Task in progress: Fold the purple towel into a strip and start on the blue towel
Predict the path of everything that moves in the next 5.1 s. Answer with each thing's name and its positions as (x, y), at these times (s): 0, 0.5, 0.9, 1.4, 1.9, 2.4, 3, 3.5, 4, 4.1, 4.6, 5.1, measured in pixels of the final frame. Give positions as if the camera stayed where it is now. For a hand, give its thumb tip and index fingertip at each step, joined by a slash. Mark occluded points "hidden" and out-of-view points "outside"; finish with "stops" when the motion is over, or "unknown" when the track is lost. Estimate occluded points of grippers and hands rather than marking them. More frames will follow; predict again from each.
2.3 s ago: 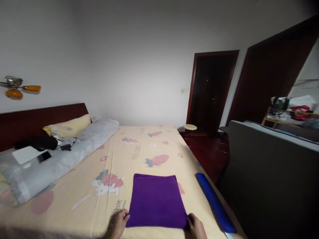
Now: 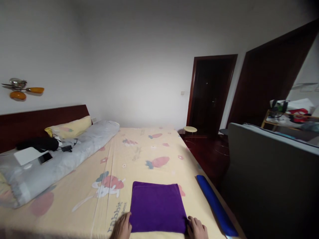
purple towel: (157, 207) (157, 206) (156, 206) (156, 211) (157, 209) (156, 209) (155, 216) (156, 213) (155, 214) (154, 213) (155, 224) (155, 222)
left hand: (125, 225)/(130, 214) (152, 233)/(155, 222) (127, 235)/(135, 223) (129, 224)/(134, 220) (152, 231)/(156, 219) (127, 231)/(133, 219) (128, 222)/(130, 211) (150, 231)/(153, 217) (129, 230)/(137, 216) (129, 227)/(137, 215) (131, 222)/(134, 215) (149, 230)/(153, 218)
right hand: (189, 225)/(187, 220) (167, 231)/(161, 223) unknown

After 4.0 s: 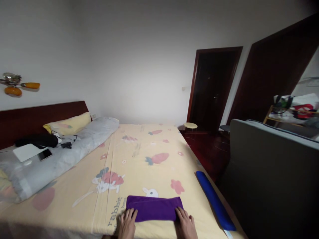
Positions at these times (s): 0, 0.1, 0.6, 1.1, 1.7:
purple towel: (155, 208) (154, 208) (155, 219) (154, 217) (153, 215)
left hand: (129, 224)/(136, 211) (129, 221)/(137, 210) (130, 217)/(134, 210) (149, 225)/(153, 213) (134, 226)/(137, 213)
right hand: (181, 222)/(175, 209) (180, 220)/(174, 207) (180, 217)/(175, 212) (157, 226)/(153, 216) (172, 223)/(166, 212)

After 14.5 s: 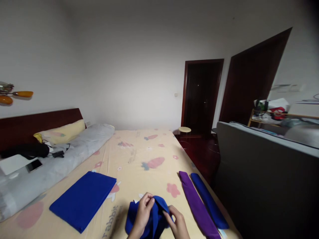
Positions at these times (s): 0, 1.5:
blue towel: (151, 216) (144, 196)
left hand: (156, 199)/(154, 201) (98, 177)/(96, 178)
right hand: (164, 211)/(165, 216) (192, 171)/(189, 173)

